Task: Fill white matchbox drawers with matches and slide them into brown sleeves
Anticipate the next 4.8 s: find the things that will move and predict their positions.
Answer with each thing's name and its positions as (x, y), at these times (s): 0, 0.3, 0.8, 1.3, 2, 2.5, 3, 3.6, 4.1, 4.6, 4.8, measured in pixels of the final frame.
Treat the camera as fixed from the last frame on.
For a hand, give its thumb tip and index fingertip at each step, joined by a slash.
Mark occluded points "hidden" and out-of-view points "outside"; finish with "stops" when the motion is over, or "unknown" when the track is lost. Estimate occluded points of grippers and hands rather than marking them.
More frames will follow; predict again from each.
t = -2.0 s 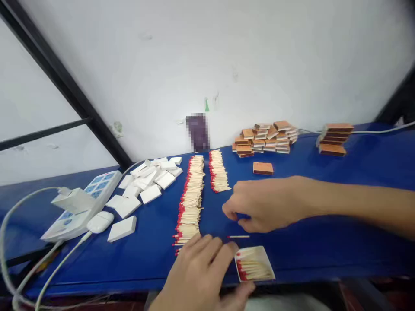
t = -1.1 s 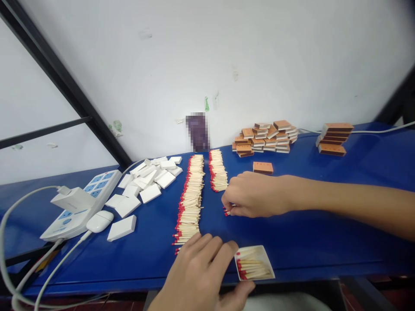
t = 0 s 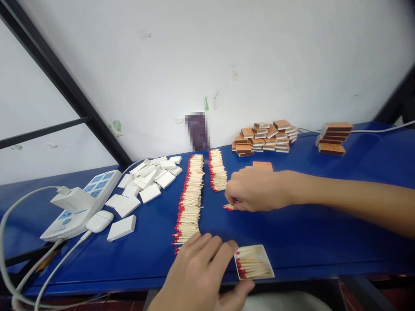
white matchbox drawer with matches: (254, 263) (253, 262) (247, 252) (246, 249) (243, 246) (232, 245) (234, 241) (235, 242) stops
small bunch of red-tipped matches: (231, 206) (230, 208) (232, 209) (237, 213) (239, 214) (230, 242) (233, 241) (234, 240) stops
left hand: (248, 276)/(237, 249) (247, 274)/(237, 248) (240, 265)/(233, 241) (239, 263)/(232, 242) (236, 258)/(231, 238) (230, 247)/(225, 240) (232, 248)/(225, 232) stops
right hand: (239, 203)/(241, 206) (238, 204)/(241, 209) (240, 210)/(239, 209) (246, 220)/(252, 217) (248, 220)/(250, 220) (243, 245)/(249, 249) (256, 242)/(260, 247) (253, 240)/(258, 246) (252, 236)/(263, 245) stops

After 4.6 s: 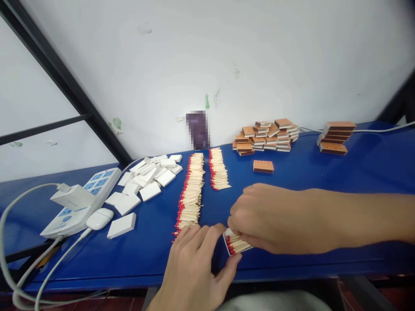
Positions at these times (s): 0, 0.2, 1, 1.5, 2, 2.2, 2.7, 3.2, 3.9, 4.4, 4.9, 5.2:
left hand: (231, 248)/(228, 233) (231, 248)/(228, 232) (229, 251)/(230, 231) (225, 254)/(229, 229) (227, 253)/(230, 232) stops
right hand: (248, 232)/(261, 241) (249, 235)/(263, 244) (231, 185)/(230, 184) (228, 193)/(223, 192) (230, 191)/(228, 195) (229, 192)/(228, 196) (228, 195)/(233, 202) (228, 195)/(228, 201) (229, 192)/(229, 198) (229, 193)/(229, 199) (230, 193)/(231, 198) (231, 194)/(234, 198)

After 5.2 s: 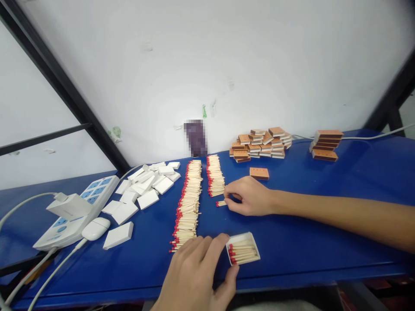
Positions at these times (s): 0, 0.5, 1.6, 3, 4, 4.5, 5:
right hand: (229, 201)/(232, 204) (227, 206)/(230, 205) (225, 200)/(217, 199) (226, 200)/(222, 204) (226, 199)/(219, 198) stops

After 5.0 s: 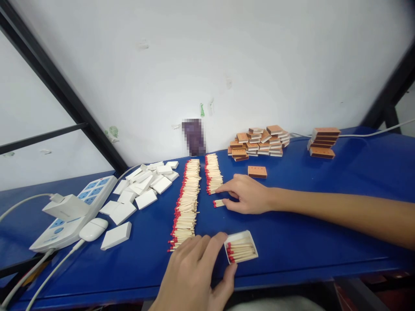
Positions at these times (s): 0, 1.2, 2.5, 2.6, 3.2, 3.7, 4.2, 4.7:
right hand: (224, 201)/(215, 196) (225, 198)/(217, 197) (223, 198)/(216, 198) (224, 198)/(218, 199) (224, 196)/(225, 201) (224, 196)/(220, 199) stops

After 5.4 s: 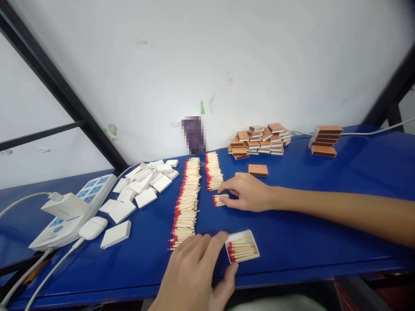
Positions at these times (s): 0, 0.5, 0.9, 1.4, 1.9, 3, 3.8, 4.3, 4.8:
small bunch of red-tipped matches: (221, 200) (221, 200) (221, 201) (222, 201) (222, 201) (222, 203) (225, 203) (225, 200) (236, 238)
right hand: (222, 199)/(219, 197) (222, 198)/(220, 196) (222, 197)/(220, 197) (222, 194)/(221, 199) (222, 194)/(221, 198) (234, 203)/(232, 207) (230, 205)/(230, 206) (232, 204)/(233, 206) (251, 240)/(260, 245)

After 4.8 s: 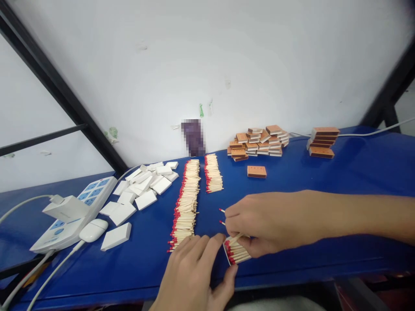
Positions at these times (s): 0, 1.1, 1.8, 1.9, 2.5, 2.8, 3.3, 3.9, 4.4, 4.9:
pair of red-tipped matches: (223, 217) (223, 217) (223, 217) (223, 217) (228, 213) (238, 219) (235, 240) (234, 245) hidden hidden
right hand: (249, 241)/(257, 247) (243, 245)/(257, 244) (242, 238)/(255, 245) (235, 225)/(244, 228) (233, 214)/(236, 215) (246, 223)/(248, 223) (249, 246)/(252, 246) (236, 245)/(249, 251) (238, 243)/(239, 238) (243, 248)/(241, 242)

